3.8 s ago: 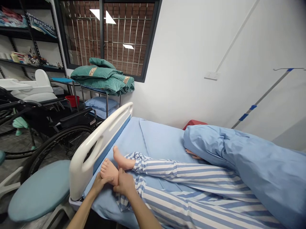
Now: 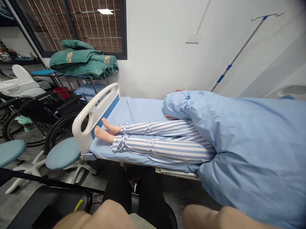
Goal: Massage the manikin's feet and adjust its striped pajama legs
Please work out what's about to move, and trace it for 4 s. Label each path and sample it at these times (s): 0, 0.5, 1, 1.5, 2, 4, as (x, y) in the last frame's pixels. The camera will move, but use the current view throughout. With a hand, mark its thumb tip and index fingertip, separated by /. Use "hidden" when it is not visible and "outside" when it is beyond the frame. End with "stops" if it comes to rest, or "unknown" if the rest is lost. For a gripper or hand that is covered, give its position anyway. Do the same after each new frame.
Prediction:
blue and white striped pajama pants: (165, 140) (165, 140) (165, 140) (161, 144) (158, 144) (156, 142)

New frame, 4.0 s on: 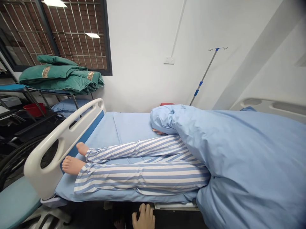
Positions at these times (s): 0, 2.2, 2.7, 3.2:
right hand: (135, 202)/(139, 196) (140, 216)/(140, 216) (137, 216)/(138, 217) (136, 215)/(138, 216)

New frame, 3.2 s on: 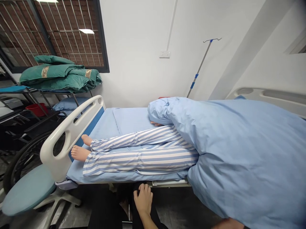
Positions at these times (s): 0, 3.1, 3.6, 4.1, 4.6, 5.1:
right hand: (137, 190)/(138, 190) (156, 179)/(151, 188) (123, 190)/(126, 170) (127, 202)/(129, 180) (140, 208)/(138, 184) (140, 215)/(140, 185)

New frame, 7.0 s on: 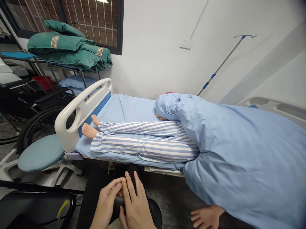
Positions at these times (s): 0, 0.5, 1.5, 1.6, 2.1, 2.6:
left hand: (121, 182)/(125, 176) (122, 181)/(124, 173) (118, 178)/(120, 185) (119, 181)/(121, 178) stops
right hand: (125, 205)/(122, 180) (122, 208)/(116, 181) (113, 200)/(110, 186) (113, 199)/(111, 185) (113, 201)/(112, 186) (114, 205)/(111, 187)

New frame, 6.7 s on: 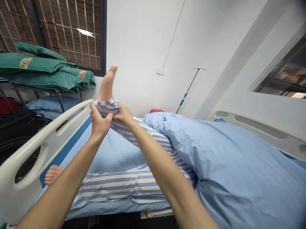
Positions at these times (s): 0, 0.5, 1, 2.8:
manikin leg with bare foot: (107, 86) (76, 151) (68, 156) (68, 156)
manikin leg with bare foot: (54, 175) (54, 175) (58, 171) (107, 76)
blue and white striped pajama pants: (141, 175) (144, 173) (139, 173) (152, 170)
left hand: (111, 116)/(96, 102) (68, 181)/(64, 180) (65, 186)/(62, 177) (114, 127)/(102, 114)
right hand: (109, 117)/(114, 108) (93, 161)/(93, 154) (76, 189)/(81, 172) (108, 128)/(110, 110)

